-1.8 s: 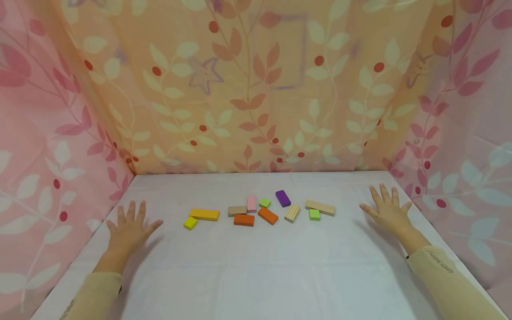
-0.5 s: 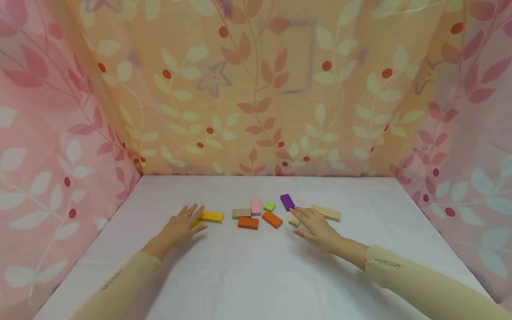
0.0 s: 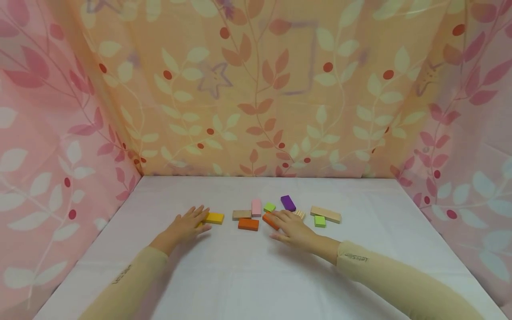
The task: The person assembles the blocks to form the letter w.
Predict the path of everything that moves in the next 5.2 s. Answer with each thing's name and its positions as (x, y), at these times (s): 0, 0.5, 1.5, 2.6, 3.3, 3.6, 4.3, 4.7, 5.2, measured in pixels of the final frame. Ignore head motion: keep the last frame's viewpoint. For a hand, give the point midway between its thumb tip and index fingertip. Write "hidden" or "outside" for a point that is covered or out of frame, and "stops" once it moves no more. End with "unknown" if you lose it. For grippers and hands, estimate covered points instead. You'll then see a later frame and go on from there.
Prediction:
orange rectangular block: (249, 224) (249, 224) (248, 224) (250, 236) stops
long yellow block: (213, 218) (213, 218) (213, 218) (213, 218) (213, 218) (213, 217) (227, 250) (247, 275) (256, 269)
left hand: (208, 219) (208, 224) (209, 227) (208, 226) (208, 221) (209, 220) (224, 248) (246, 270) (250, 273)
right hand: (268, 227) (254, 228) (253, 227) (244, 231) stops

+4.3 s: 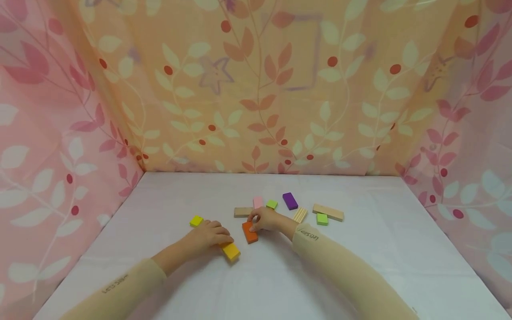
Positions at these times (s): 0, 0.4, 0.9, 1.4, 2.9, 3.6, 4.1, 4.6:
long yellow block: (228, 248) (248, 273) (256, 267) (262, 260) (259, 257) stops
left hand: (225, 245) (247, 268) (251, 271) (258, 270) (254, 268) (238, 256) (195, 220) (194, 226)

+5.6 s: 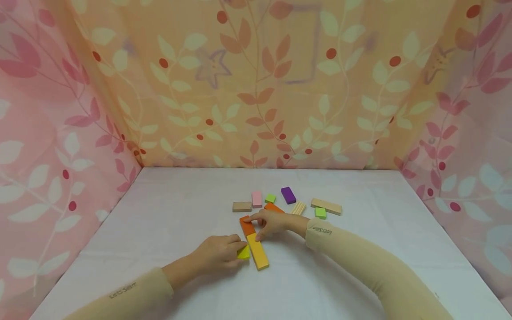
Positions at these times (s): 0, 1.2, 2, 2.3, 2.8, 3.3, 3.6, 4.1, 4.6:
small yellow square block: (243, 252) (277, 264) stops
left hand: (244, 255) (252, 248) (251, 238) stops
right hand: (248, 232) (255, 228) (278, 266) (275, 267) stops

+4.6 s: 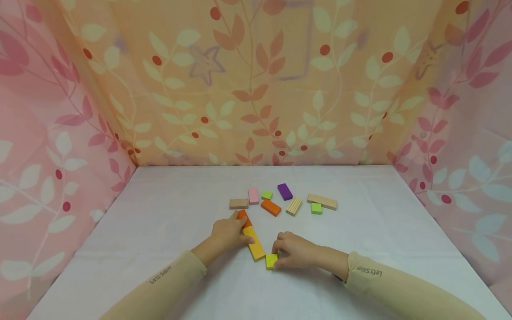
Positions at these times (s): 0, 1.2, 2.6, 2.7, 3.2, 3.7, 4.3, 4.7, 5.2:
orange rectangular block: (271, 207) (271, 207) (271, 207) (271, 207) (271, 208) (274, 202) (287, 219) (284, 233) (284, 240)
right hand: (272, 265) (272, 264) (274, 212) (274, 210) (275, 213) (279, 206) (285, 210) (281, 229) (280, 241)

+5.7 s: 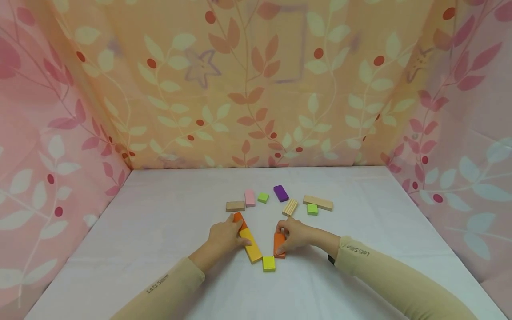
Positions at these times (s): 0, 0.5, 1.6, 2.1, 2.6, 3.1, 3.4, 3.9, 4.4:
short plain wooden block: (235, 206) (235, 206) (235, 206) (235, 206) (240, 193) (260, 185) (270, 197) (277, 212) (281, 216)
ridged wooden block: (290, 207) (290, 207) (290, 207) (290, 207) (290, 207) (290, 207) (290, 207) (294, 201) (297, 195)
right hand: (276, 246) (277, 247) (246, 204) (239, 208) (244, 196) (264, 188) (273, 190) (278, 204) (279, 210)

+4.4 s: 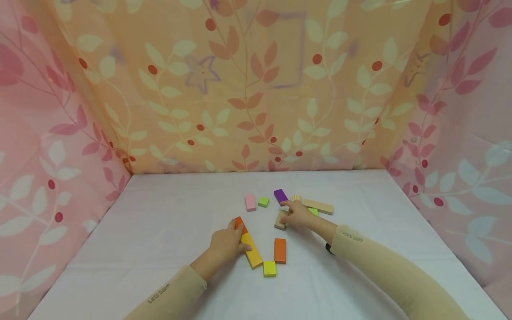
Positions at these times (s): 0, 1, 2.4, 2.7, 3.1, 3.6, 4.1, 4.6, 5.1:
small green square block: (263, 202) (263, 202) (263, 202) (263, 202) (263, 202) (263, 202) (264, 202) (275, 195) (289, 207)
left hand: (245, 240) (245, 240) (245, 240) (245, 240) (245, 240) (245, 240) (245, 240) (244, 242) (273, 241)
right hand: (279, 213) (280, 222) (278, 228) (278, 226) (277, 209) (264, 199) (262, 205) (272, 196) (287, 207)

